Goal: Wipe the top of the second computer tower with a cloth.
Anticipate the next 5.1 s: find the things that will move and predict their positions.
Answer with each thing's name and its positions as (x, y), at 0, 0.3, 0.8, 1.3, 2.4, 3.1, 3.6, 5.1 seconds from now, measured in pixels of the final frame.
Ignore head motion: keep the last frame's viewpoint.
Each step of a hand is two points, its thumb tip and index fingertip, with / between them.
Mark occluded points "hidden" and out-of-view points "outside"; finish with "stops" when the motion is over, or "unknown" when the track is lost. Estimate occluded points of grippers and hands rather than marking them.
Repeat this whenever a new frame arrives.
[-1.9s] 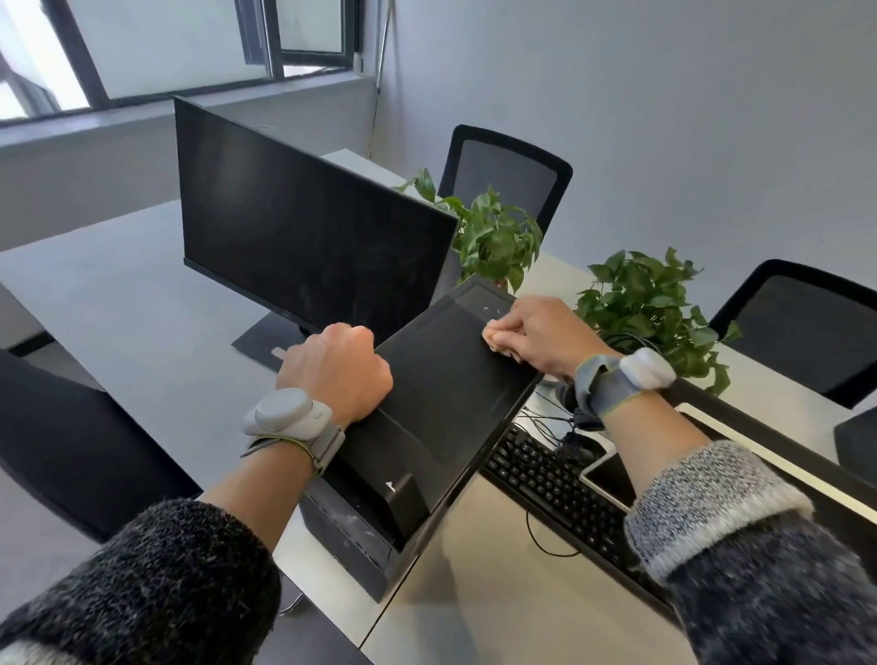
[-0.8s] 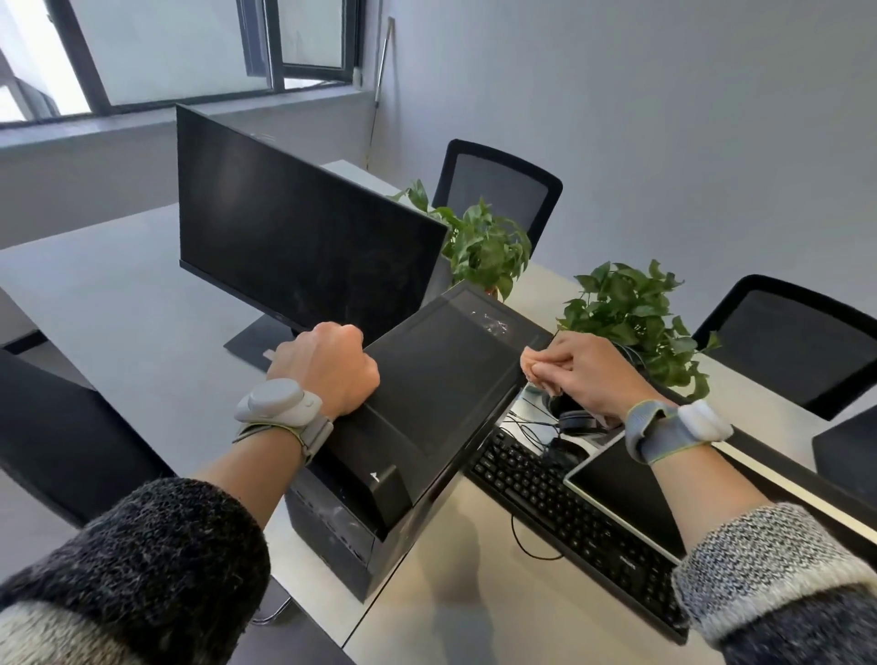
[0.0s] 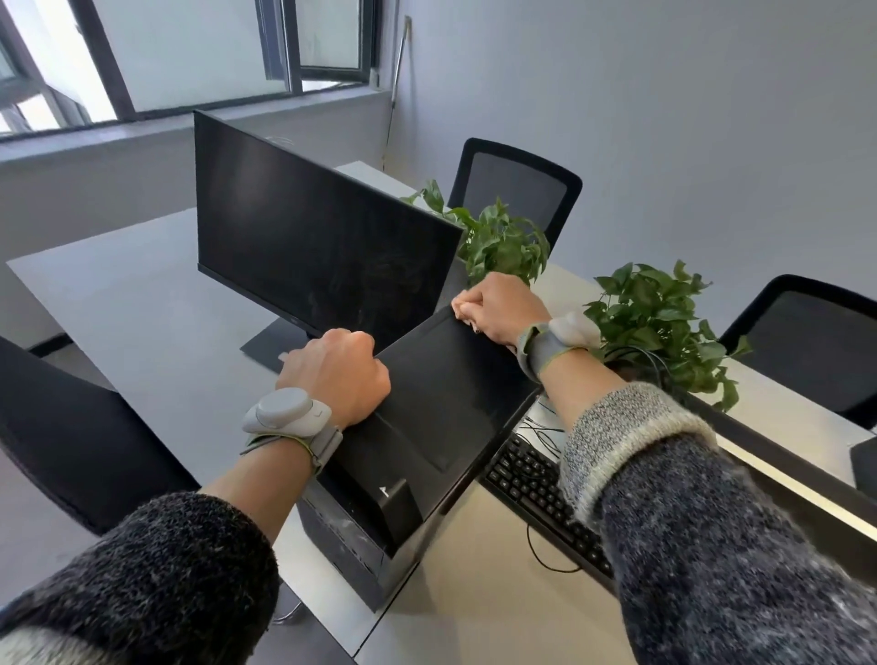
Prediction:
peach-colored cloth: (463, 311) (539, 364) (510, 343) (467, 302) (462, 294) (565, 358) (478, 299) (532, 378)
right hand: (467, 306)/(468, 324) (542, 361)/(538, 372) (512, 342)/(508, 345) (469, 298)/(470, 316) (465, 290)/(466, 307) (571, 354)/(569, 369) (481, 295)/(483, 313) (538, 378)/(525, 379)

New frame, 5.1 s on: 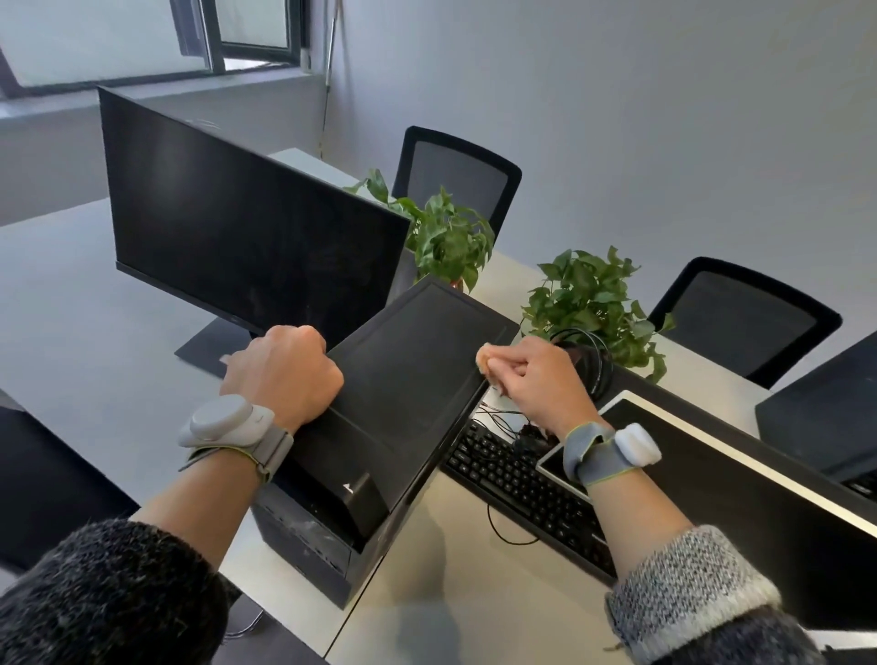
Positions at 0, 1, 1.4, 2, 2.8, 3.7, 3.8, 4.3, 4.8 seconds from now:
peach-colored cloth: (488, 365) (391, 453) (504, 310) (356, 444) (482, 309) (474, 302) (481, 296) (373, 395) (416, 328)
right hand: (493, 364)/(481, 366) (407, 456)/(386, 435) (509, 304)/(505, 324) (373, 450)/(351, 442) (492, 314)/(477, 322) (479, 301)/(470, 310) (483, 292)/(477, 302) (382, 396)/(367, 397) (423, 321)/(421, 331)

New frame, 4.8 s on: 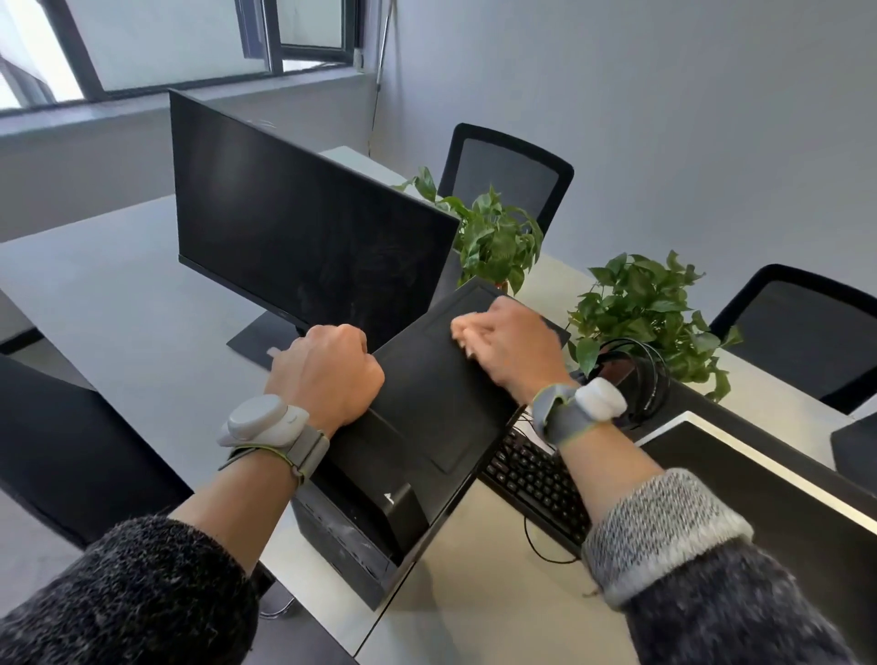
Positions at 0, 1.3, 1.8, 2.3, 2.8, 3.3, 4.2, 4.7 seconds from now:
peach-colored cloth: (462, 333) (474, 307) (427, 351) (377, 392) (492, 280) (547, 318) (493, 425) (449, 536)
left hand: (355, 345)/(362, 362) (346, 343)/(363, 353) (340, 347)/(361, 348) (338, 338)/(354, 346) (342, 341)/(353, 346) (345, 355)/(359, 358) (368, 355)/(378, 370) (369, 359)/(382, 374)
right hand: (469, 326)/(466, 337) (476, 301)/(476, 315) (431, 356)/(425, 361) (357, 377)/(358, 376) (493, 271)/(489, 286) (557, 307)/(548, 329) (502, 419)/(490, 418) (439, 508)/(438, 484)

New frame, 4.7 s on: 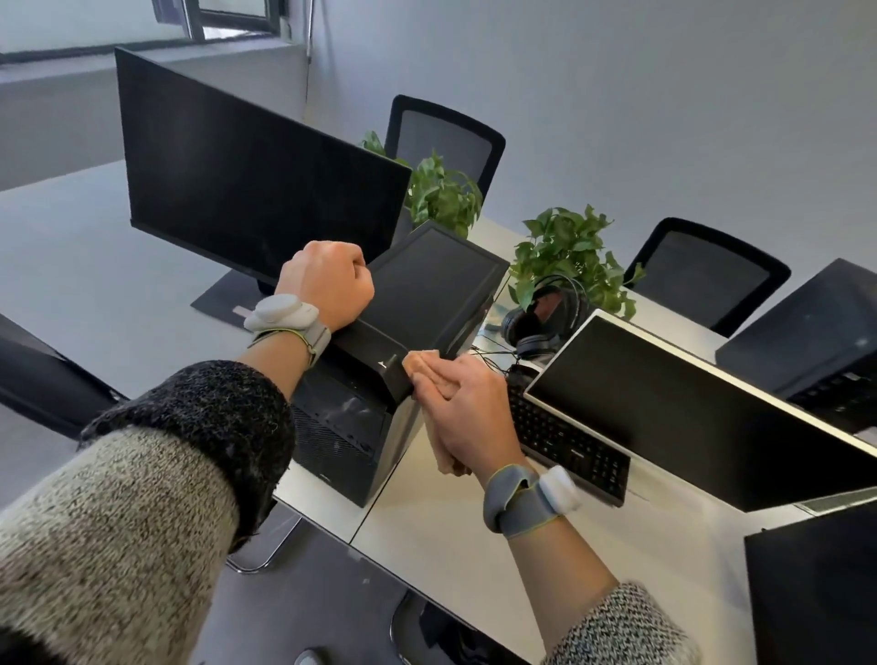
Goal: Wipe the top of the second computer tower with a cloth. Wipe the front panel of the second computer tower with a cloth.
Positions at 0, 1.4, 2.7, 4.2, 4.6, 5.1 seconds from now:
peach-colored cloth: (428, 391) (315, 316) (341, 383) (294, 376) (284, 369) (331, 448)
left hand: (352, 269)/(363, 283) (314, 274)/(332, 284) (359, 295)/(366, 307) (356, 312)/(359, 330) (354, 309)/(354, 326) (379, 304)/(376, 318)
right hand: (419, 369)/(416, 357) (313, 320)/(322, 318) (337, 386)/(362, 384) (303, 364)/(315, 365) (299, 357)/(288, 375) (374, 424)/(380, 427)

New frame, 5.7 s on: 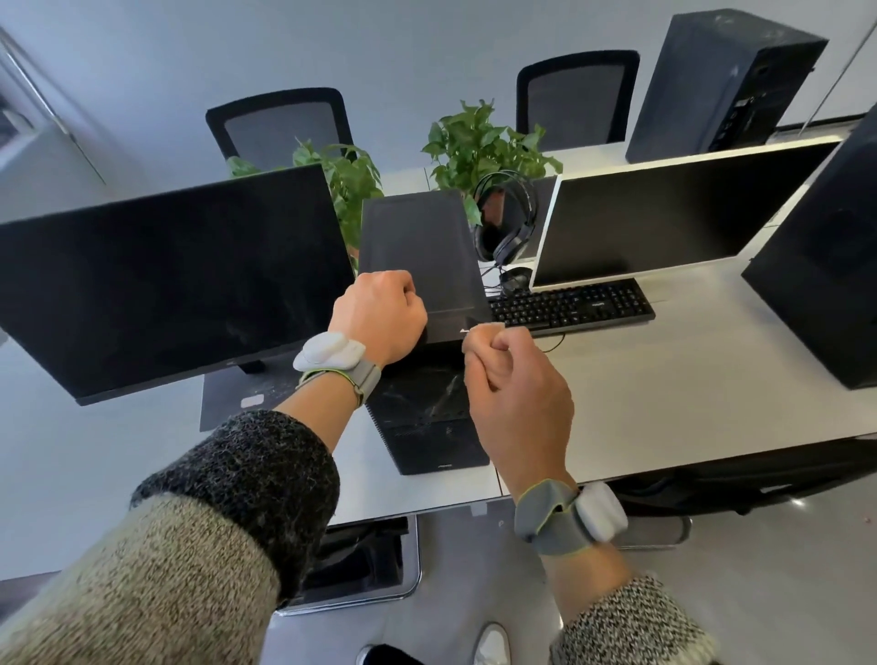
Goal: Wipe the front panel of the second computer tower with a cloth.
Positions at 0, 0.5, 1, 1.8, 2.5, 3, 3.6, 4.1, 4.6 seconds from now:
peach-colored cloth: (485, 348) (494, 410) (497, 404) (493, 406) (492, 418) (481, 419) (478, 435) (478, 427) (471, 419)
right hand: (472, 354)/(492, 357) (497, 377)/(509, 383) (498, 383)/(501, 410) (490, 385)/(501, 414) (502, 379)/(504, 416) (488, 390)/(488, 416) (483, 392)/(470, 423) (485, 386)/(478, 423) (481, 381)/(473, 416)

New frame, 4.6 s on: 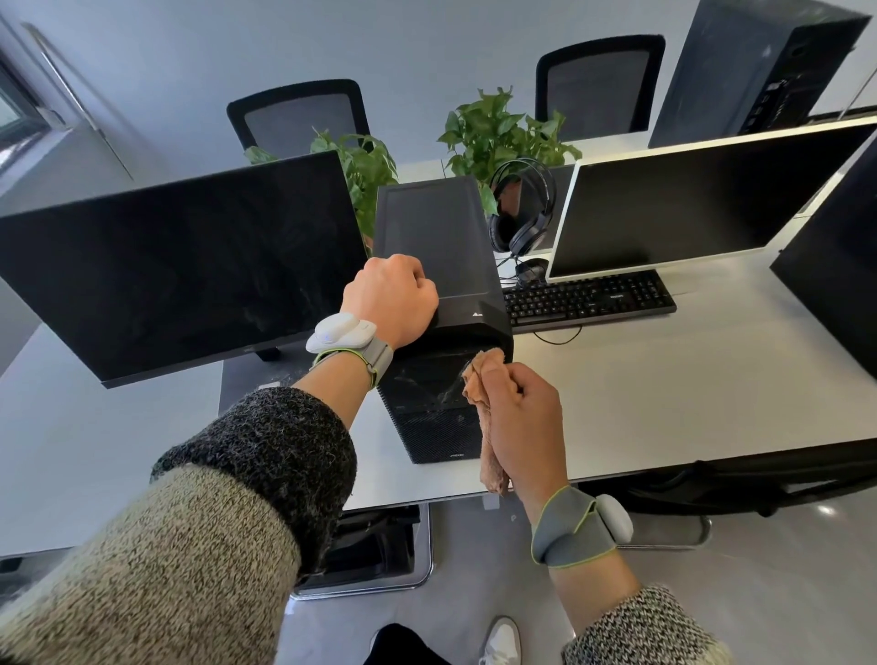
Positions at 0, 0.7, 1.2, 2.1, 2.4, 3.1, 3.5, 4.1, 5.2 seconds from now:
peach-colored cloth: (482, 403) (476, 421) (465, 395) (457, 398) (460, 418) (459, 414) (446, 415) (425, 410) (400, 427)
left hand: (418, 279)/(422, 293) (419, 278)/(422, 294) (419, 278)/(421, 294) (419, 279)/(422, 295) (419, 282)/(422, 297) (420, 279)/(425, 295) (418, 279)/(427, 295) (404, 295)/(402, 309) (379, 417)/(383, 397)
right hand: (493, 365)/(485, 400) (482, 381)/(474, 414) (473, 356)/(468, 394) (464, 360)/(467, 407) (461, 377)/(460, 420) (464, 377)/(460, 413) (454, 384)/(448, 413) (437, 369)/(426, 401) (403, 388)/(391, 407)

